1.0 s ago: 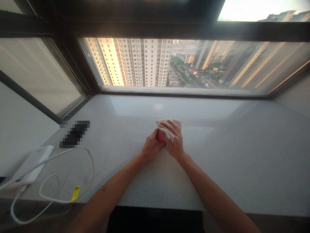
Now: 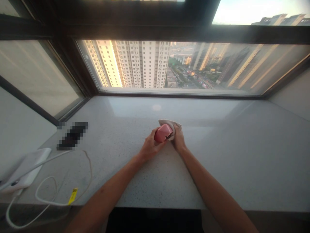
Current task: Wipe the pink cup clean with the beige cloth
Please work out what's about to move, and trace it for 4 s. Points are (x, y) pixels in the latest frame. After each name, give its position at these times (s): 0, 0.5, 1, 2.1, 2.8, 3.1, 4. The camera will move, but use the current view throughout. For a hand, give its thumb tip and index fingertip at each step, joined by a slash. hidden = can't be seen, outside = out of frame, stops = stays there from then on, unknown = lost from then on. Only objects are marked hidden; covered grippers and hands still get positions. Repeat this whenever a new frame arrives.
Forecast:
beige cloth: (171, 127) (165, 130) (170, 127) (172, 128) (171, 128) (160, 133) (159, 132)
left hand: (167, 142)/(162, 128) (165, 142)/(162, 133) (167, 142)/(162, 129) (167, 141)/(162, 128) (167, 142)/(162, 129) (165, 142)/(163, 134) (164, 141)/(162, 135)
right hand: (175, 123)/(167, 127) (161, 137)/(156, 126) (173, 125)/(166, 124) (177, 123)/(168, 124) (175, 123)/(170, 129) (158, 142)/(152, 131) (156, 141)/(151, 129)

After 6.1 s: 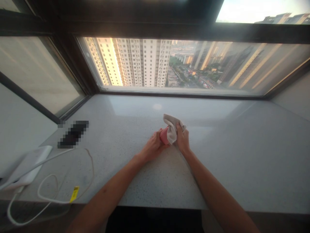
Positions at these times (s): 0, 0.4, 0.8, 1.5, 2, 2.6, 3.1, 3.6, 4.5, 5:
beige cloth: (172, 128) (164, 132) (175, 127) (168, 127) (168, 128) (167, 130) (167, 128) (177, 124) (173, 126) (174, 127)
left hand: (170, 146)/(165, 131) (167, 145)/(163, 133) (168, 141)/(164, 131) (169, 140)/(164, 131) (169, 141)/(163, 130) (163, 140)/(163, 133) (167, 141)/(163, 130) stops
right hand: (177, 123)/(172, 127) (164, 133)/(161, 123) (175, 123)/(170, 126) (171, 128)/(166, 120) unknown

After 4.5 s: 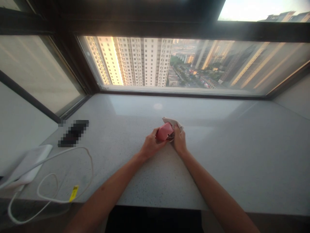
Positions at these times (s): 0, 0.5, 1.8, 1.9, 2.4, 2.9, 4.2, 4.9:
pink faceted cup: (165, 133) (166, 132) (159, 133) (160, 133) (158, 135) (160, 135) (164, 132) (164, 132)
beige cloth: (173, 126) (174, 127) (165, 130) (165, 129) (164, 130) (165, 125) (171, 125) (158, 124)
right hand: (176, 124)/(168, 125) (177, 123)/(170, 128) (162, 136)/(161, 122) (167, 133)/(161, 122) (160, 144)/(158, 121) (156, 128)/(158, 124) (170, 117)/(168, 122) (157, 125)/(158, 125)

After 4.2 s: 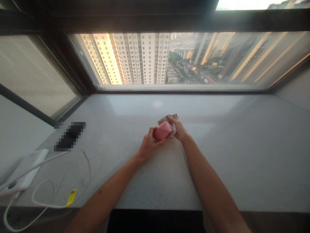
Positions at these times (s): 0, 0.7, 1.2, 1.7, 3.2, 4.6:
pink faceted cup: (163, 131) (163, 132) (162, 132) (163, 131) (162, 134) (134, 125)
beige cloth: (170, 124) (157, 123) (168, 122) (173, 117) (164, 122) (145, 134)
left hand: (167, 140)/(160, 130) (164, 139)/(158, 133) (167, 138)/(160, 129) (166, 139)/(160, 129) (165, 139)/(162, 129) (150, 127)/(150, 121)
right hand: (168, 115)/(167, 120) (155, 124)/(156, 125) (164, 116)/(162, 121) (169, 114)/(167, 116) (162, 122)/(163, 125) (146, 137)/(142, 123)

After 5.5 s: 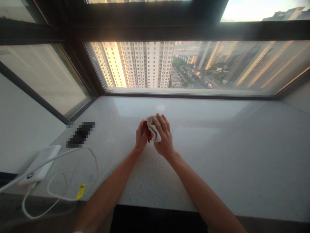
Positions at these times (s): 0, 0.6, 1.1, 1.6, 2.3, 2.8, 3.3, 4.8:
pink faceted cup: (148, 130) (159, 132) (154, 129) (163, 131) (163, 134) stops
beige cloth: (155, 129) (171, 127) (168, 125) (175, 129) (174, 132) (165, 163) (163, 162) (163, 162)
left hand: (149, 124)/(149, 120) (151, 131)/(152, 121) (151, 128)/(148, 119) (158, 130)/(157, 123) (155, 129)/(157, 127) (155, 129)/(158, 127) (151, 127)/(157, 125) (151, 131)/(150, 125)
right hand: (153, 132)/(153, 118) (168, 121)/(162, 122) (163, 125)/(165, 119) (172, 129)/(171, 130) (172, 128)/(173, 135) (153, 177)/(153, 153) (159, 156)/(158, 143) (175, 134)/(175, 127)

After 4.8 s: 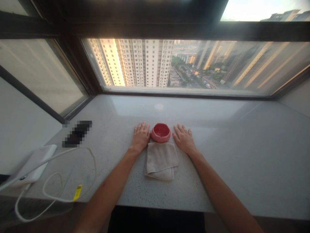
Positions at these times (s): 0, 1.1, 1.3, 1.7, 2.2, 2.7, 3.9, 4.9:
pink faceted cup: (161, 133) (161, 133) (161, 133) (161, 133) (162, 130) (212, 121) (215, 122) (215, 122)
beige cloth: (161, 161) (161, 161) (161, 161) (161, 161) (161, 161) (161, 161) (253, 156) (253, 156)

